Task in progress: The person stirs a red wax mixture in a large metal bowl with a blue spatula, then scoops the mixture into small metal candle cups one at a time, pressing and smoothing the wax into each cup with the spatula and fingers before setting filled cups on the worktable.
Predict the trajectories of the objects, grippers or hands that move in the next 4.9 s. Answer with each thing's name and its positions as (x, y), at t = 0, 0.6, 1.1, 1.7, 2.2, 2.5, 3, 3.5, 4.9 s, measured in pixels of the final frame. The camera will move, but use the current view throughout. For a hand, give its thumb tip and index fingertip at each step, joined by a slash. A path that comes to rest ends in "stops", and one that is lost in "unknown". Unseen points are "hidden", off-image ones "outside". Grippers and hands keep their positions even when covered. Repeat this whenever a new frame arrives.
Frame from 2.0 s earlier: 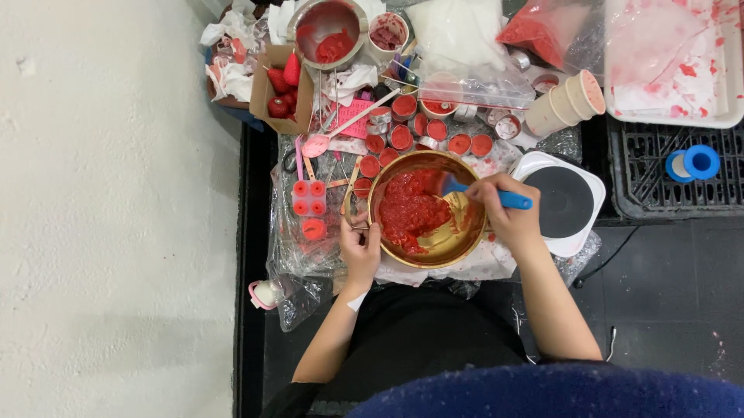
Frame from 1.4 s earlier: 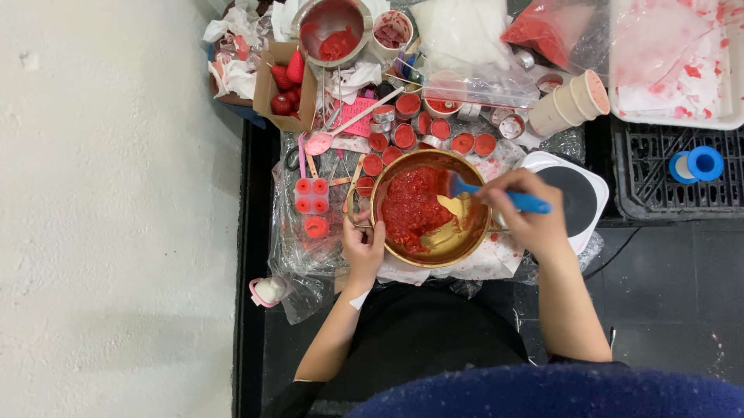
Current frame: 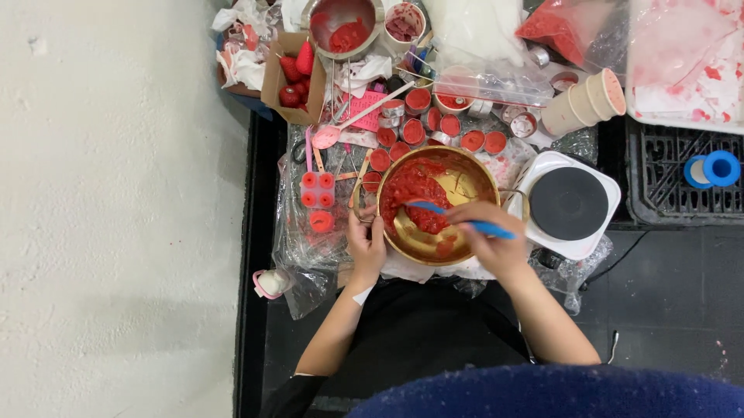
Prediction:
blue spatula: (458, 217) (460, 220) (452, 214) (429, 215) (446, 241) (447, 202) (428, 210) (440, 185) (446, 179)
right hand: (461, 223)/(459, 219) (453, 234)/(453, 229) (452, 225)/(454, 221) (418, 226)/(419, 218) (445, 231)/(441, 230) (442, 200)/(440, 200) (417, 212)/(418, 210) (429, 178)/(429, 183) (449, 174)/(442, 172)

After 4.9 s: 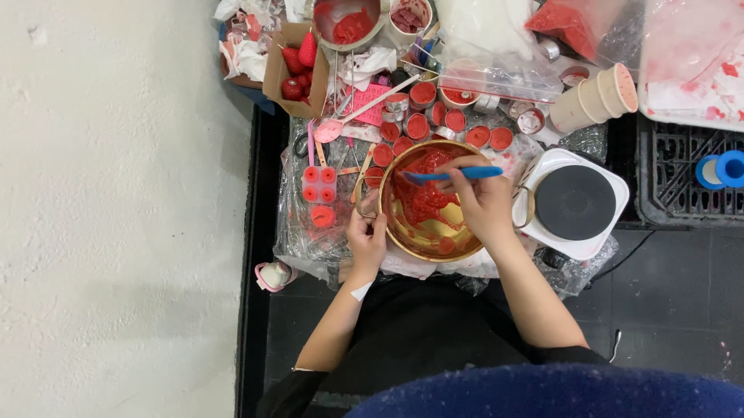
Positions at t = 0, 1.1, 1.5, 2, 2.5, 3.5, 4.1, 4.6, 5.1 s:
blue spatula: (450, 175) (448, 195) (443, 217) (450, 185) (460, 185) (438, 189) (430, 211) (430, 218) (444, 225)
right hand: (454, 171)/(446, 168) (451, 196)/(447, 202) (442, 213)/(441, 222) (452, 188)/(447, 189) (459, 186)/(451, 192) (440, 196)/(434, 197) (430, 215)/(423, 214) (428, 218)/(430, 227) (449, 221)/(448, 237)

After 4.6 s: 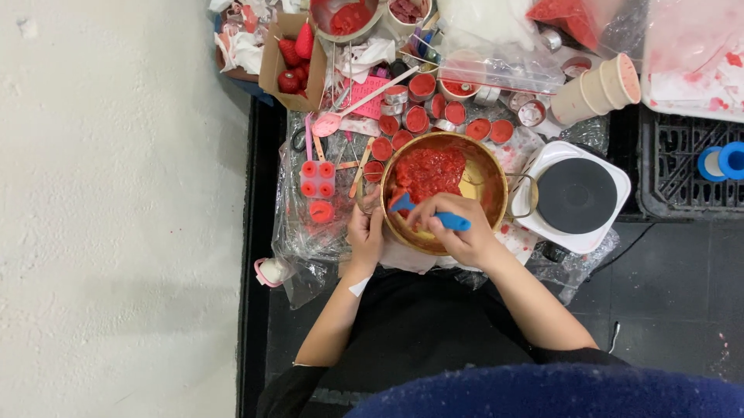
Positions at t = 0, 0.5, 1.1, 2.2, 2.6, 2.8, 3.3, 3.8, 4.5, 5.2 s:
blue spatula: (429, 214) (443, 221) (520, 192) (509, 203) (483, 227) (479, 219) (518, 201) (489, 186) (496, 159) (491, 207)
right hand: (427, 214)/(430, 223) (448, 217)/(447, 233) (519, 187)/(520, 187) (502, 207)/(506, 199) (486, 220)/(492, 218) (481, 216)/(484, 217) (514, 193)/(523, 196) (480, 191)/(486, 185) (501, 149)/(510, 149) (498, 205)/(491, 220)

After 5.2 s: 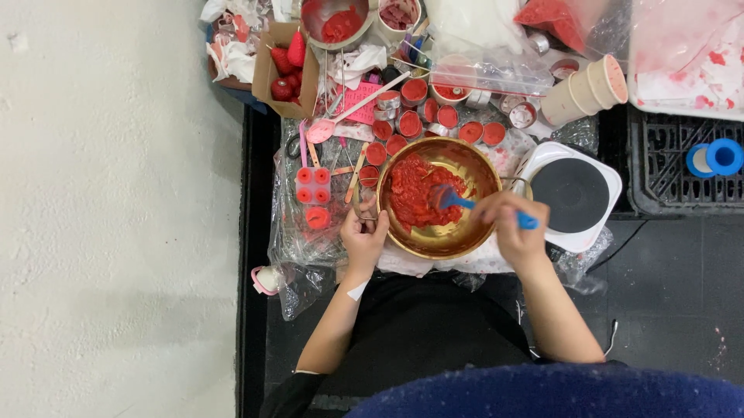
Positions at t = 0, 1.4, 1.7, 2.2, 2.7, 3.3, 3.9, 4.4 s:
blue spatula: (485, 209) (462, 212) (466, 209) (459, 206) (478, 178) (462, 187) (455, 198) (480, 179)
right hand: (491, 207)/(485, 222) (468, 197)/(467, 218) (468, 196)/(461, 216) (471, 188)/(466, 201) (500, 154)/(484, 181) (483, 170)/(473, 185) (474, 174)/(461, 193) (498, 157)/(492, 191)

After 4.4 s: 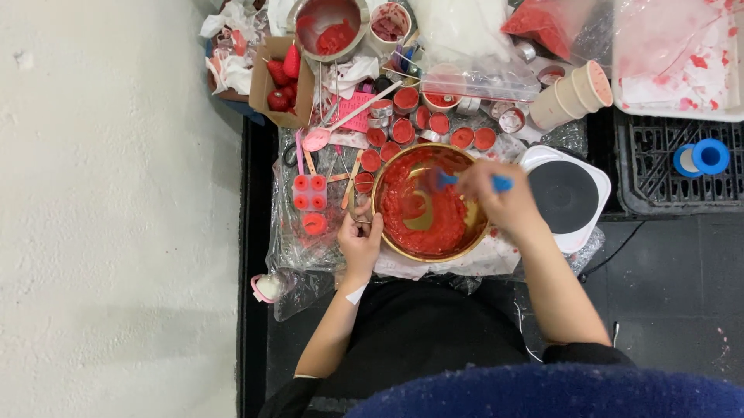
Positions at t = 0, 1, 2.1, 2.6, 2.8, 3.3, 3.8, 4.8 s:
blue spatula: (471, 181) (493, 205) (463, 192) (451, 204) (458, 215) (467, 206) (466, 198) (453, 196)
right hand: (488, 158)/(483, 192) (507, 193)/(493, 217) (465, 189)/(455, 199) (460, 193)/(447, 207) (466, 189)/(453, 205) (475, 182)/(463, 202) (463, 184)/(453, 198) (460, 183)/(457, 189)

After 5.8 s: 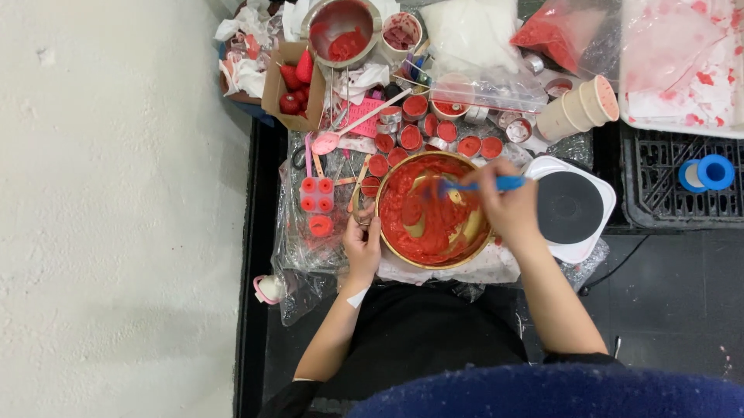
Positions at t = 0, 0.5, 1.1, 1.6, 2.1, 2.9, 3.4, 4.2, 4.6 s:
blue spatula: (478, 186) (471, 192) (456, 190) (463, 185) (477, 189) (477, 172) (418, 213) (429, 227) (446, 214)
right hand: (468, 180)/(466, 190) (457, 187)/(457, 194) (457, 184)/(453, 193) (464, 181)/(457, 191) (468, 187)/(465, 194) (466, 175)/(474, 167) (422, 222)/(417, 216) (433, 230)/(430, 235) (453, 213)/(445, 214)

